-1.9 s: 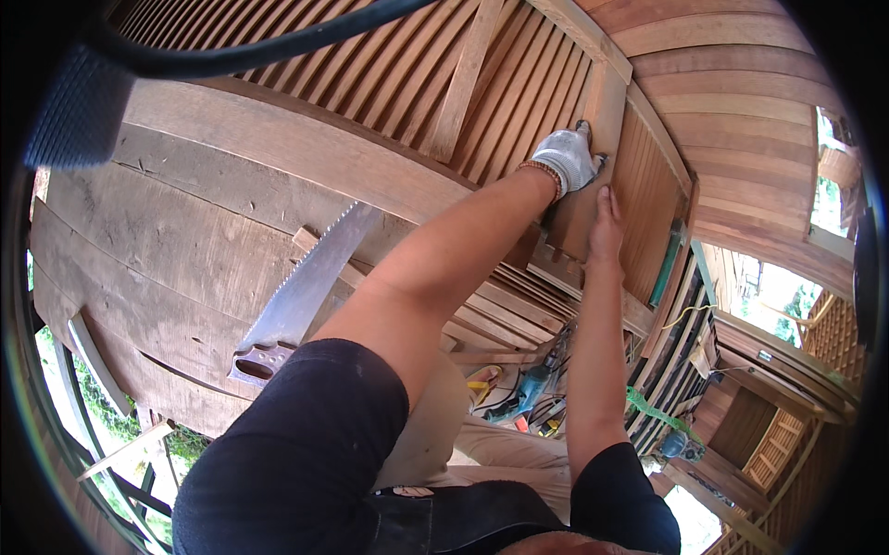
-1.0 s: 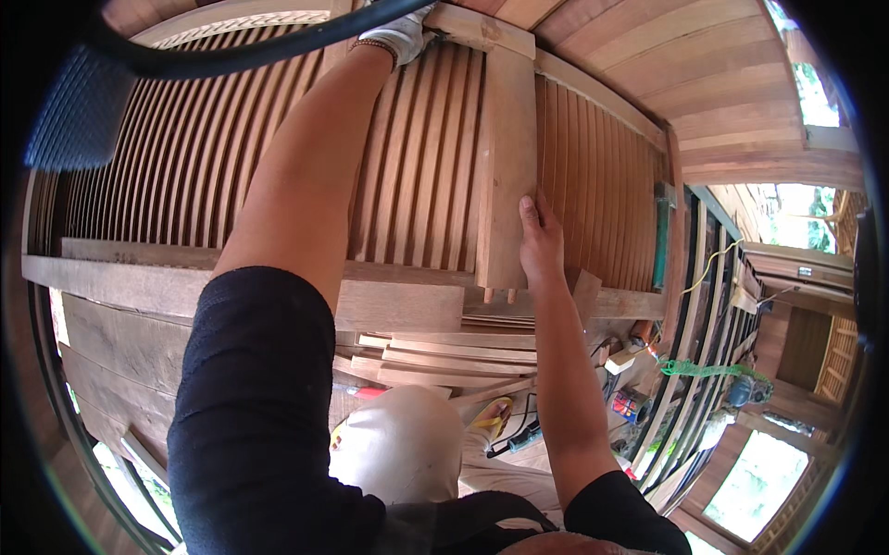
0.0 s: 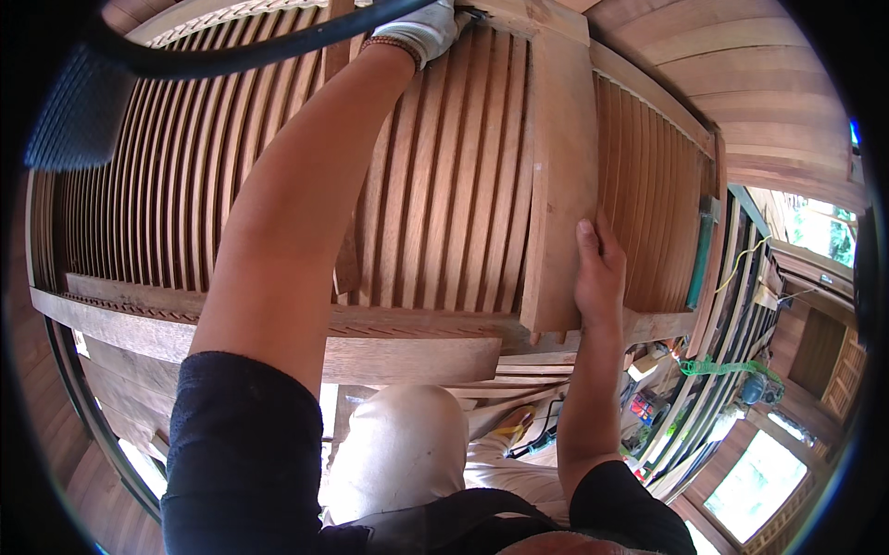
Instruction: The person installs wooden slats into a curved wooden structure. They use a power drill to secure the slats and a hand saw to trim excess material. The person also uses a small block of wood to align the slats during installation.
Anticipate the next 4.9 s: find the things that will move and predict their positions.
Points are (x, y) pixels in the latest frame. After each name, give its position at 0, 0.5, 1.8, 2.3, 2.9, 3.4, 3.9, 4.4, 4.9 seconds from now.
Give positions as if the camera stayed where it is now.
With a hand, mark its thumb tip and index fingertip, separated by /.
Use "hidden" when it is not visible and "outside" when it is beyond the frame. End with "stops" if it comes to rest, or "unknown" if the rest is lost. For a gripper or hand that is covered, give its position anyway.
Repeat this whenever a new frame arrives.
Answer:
wide wooden plank with dowels: (563, 180) (560, 179) (625, 239) stops
teal power drill: (542, 441) (542, 441) (558, 400) (565, 390) (679, 440) (634, 419) (630, 309) (537, 203) (522, 186)
left hand: (471, 11)/outside (466, 14)/outside (459, 106)/(446, 58) (465, 252)/(468, 204) (589, 299)/(572, 262) (664, 308)/(644, 311) (414, 229)/(401, 211) (332, 245)/(320, 185) (320, 251)/(319, 192)
right hand: (582, 220)/(594, 211) (580, 221)/(586, 208) (538, 414)/(555, 412) (555, 410)/(548, 399) (645, 456)/(659, 425) (589, 432)/(638, 391) (645, 314)/(613, 276) (572, 217)/(540, 193) (561, 206)/(529, 184)

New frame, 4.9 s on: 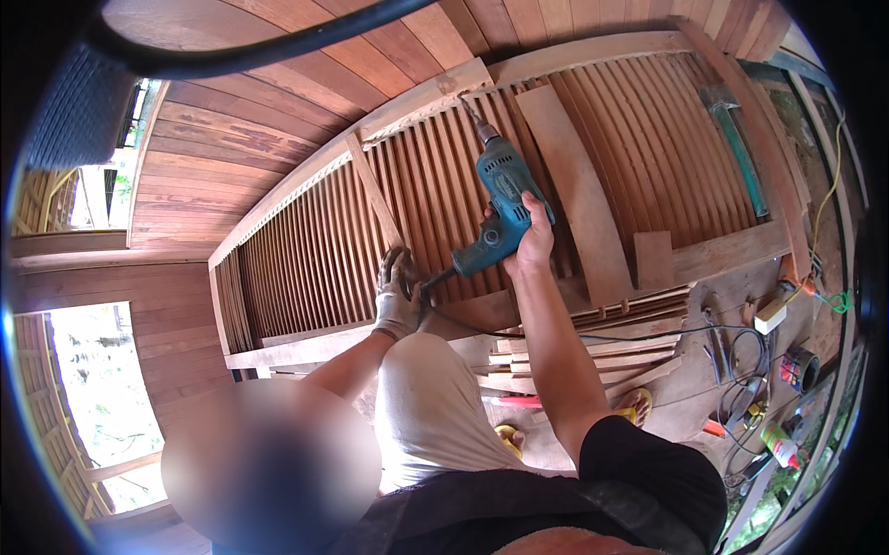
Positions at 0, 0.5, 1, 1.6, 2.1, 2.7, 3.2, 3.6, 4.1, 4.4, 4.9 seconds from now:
teal power drill: (507, 194) (505, 188) (511, 192) (500, 176) (492, 162) (488, 161) (488, 159) (478, 155) (480, 155) (490, 162) (496, 169)
left hand: (416, 284)/(401, 250) (422, 225)/(410, 195) (434, 110)/(414, 81) stops
right hand: (528, 193)/(507, 190) (529, 183)/(507, 180) (533, 197)/(510, 191) (524, 176)/(500, 171) (506, 158)/(491, 159) (496, 153)/(496, 154) (504, 158)/(491, 157) (474, 156)/(492, 151) (479, 151)/(495, 148) (499, 160)/(499, 153) (524, 172)/(492, 165)

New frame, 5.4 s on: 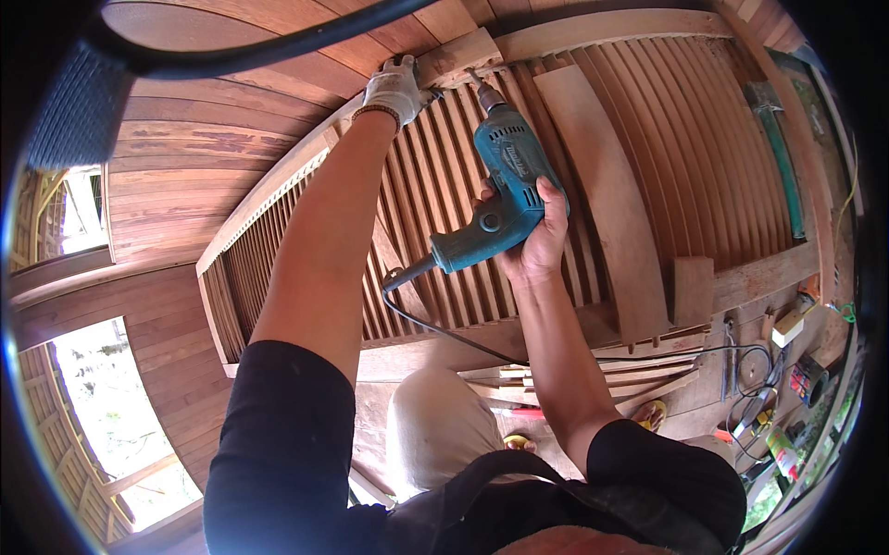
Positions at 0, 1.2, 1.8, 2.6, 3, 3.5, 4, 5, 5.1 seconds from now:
teal power drill: (511, 172) (532, 172) (534, 162) (534, 165) (531, 168) (584, 245) (754, 428) (700, 396) (699, 394)
left hand: (433, 96)/(404, 57) (433, 96)/(404, 62) (432, 94)/(404, 57) (427, 95)/(402, 57) (427, 95)/(402, 56) (428, 80)/(411, 56) (412, 79)/(411, 71) (473, 282)/(469, 261) (471, 281)/(469, 262)
right hand: (546, 179)/(504, 166) (558, 177)/(524, 168) (556, 159)/(530, 149) (559, 169)/(526, 158) (546, 170)/(523, 163) (611, 252)/(583, 224) (759, 451)/(754, 408) (708, 410)/(690, 391) (707, 408)/(686, 394)

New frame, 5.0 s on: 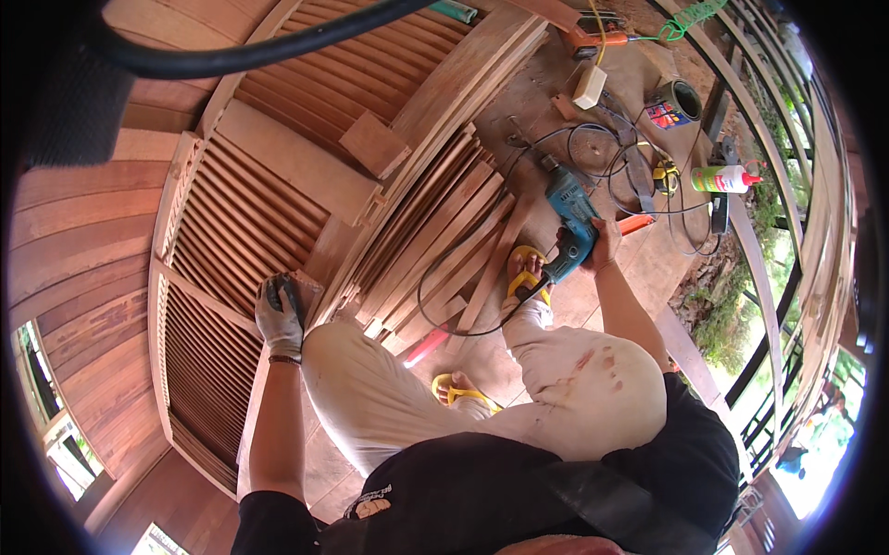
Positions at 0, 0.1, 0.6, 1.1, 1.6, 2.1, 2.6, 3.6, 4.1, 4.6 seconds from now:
wide wooden plank with dowels: (294, 160) (294, 160) (294, 160) (301, 145) (261, 190) (258, 191) (234, 203) (239, 205) (226, 200) (234, 201)
teal power drill: (572, 212) (572, 212) (559, 224) stops
left hand: (279, 286)/(272, 275) (279, 286)/(274, 276) (285, 281)/(285, 273) (295, 274)/(289, 271) stops
right hand: (594, 216)/(564, 218) (593, 215)/(565, 224) (528, 162)/(536, 151) (302, 171)/(318, 117) (264, 214)/(276, 160) (263, 215)/(274, 158) (247, 217)/(237, 161) (292, 244)/(284, 180) (289, 232)/(283, 174) (292, 237)/(286, 180)

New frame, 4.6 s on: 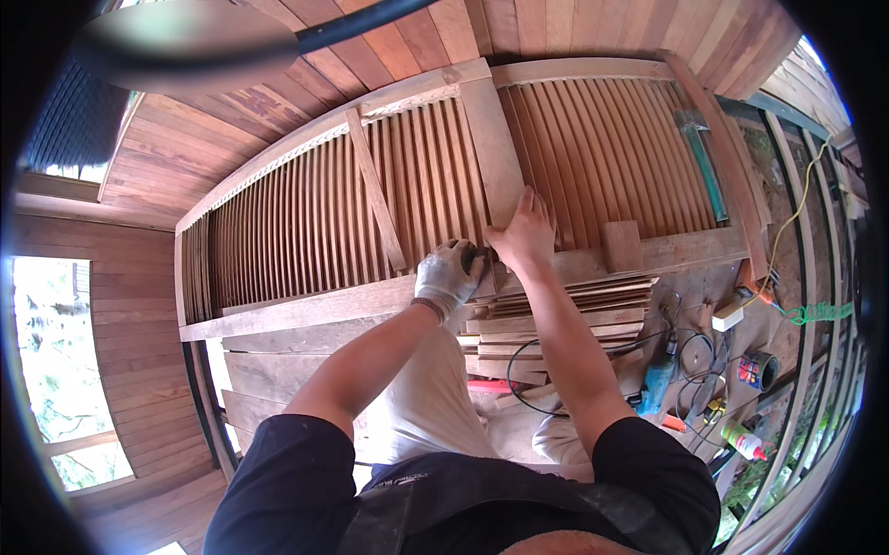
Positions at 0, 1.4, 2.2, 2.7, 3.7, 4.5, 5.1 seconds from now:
wide wooden plank with dowels: (496, 164) (503, 189) stops
small wooden block: (622, 246) (600, 255) (550, 282) (551, 277) (540, 291) (527, 292) (521, 286)
left hand: (478, 258)/(468, 249) (473, 257)/(465, 245) (480, 259)/(470, 247) (482, 261)/(469, 246) (476, 260)/(468, 245) (479, 275)/(474, 257) (471, 280)/(468, 255)
right hand: (495, 228)/(531, 189) (603, 277)/(616, 238) (573, 289)/(556, 279) (583, 291)/(556, 256) (563, 305)/(561, 262) (553, 313)/(550, 272) (547, 313)/(545, 273)

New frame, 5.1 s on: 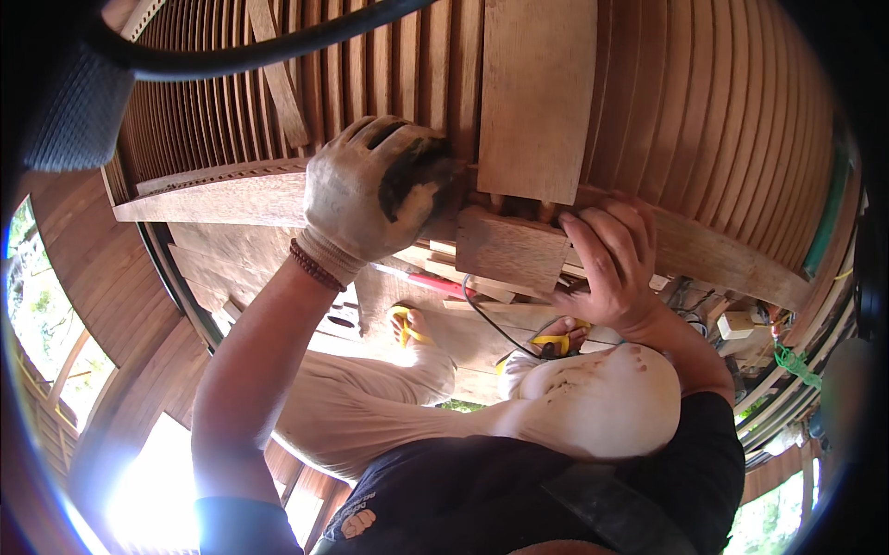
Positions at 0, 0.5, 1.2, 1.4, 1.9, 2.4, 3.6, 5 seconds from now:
small wooden block: (511, 248) (515, 239) (521, 224) (518, 218) (529, 201) (526, 207) (506, 203) (511, 196)
long wooden rail: (257, 200) (257, 200) (254, 193) (253, 194) (252, 193) (255, 194) (254, 193) (252, 182)
left hand: (424, 186)/(429, 132) (427, 200)/(474, 141) (466, 266)/(465, 149) (462, 253)/(465, 139) (473, 237)/(458, 138) (482, 241)/(469, 150) (457, 245)/(444, 148) (472, 213)/(468, 126)
right hand: (542, 269)/(566, 218) (537, 265)/(575, 207) (547, 253)/(550, 202) (543, 247)/(535, 190) (545, 234)/(540, 179) (533, 234)/(525, 183) (519, 237)/(511, 222) (523, 222)/(497, 194)

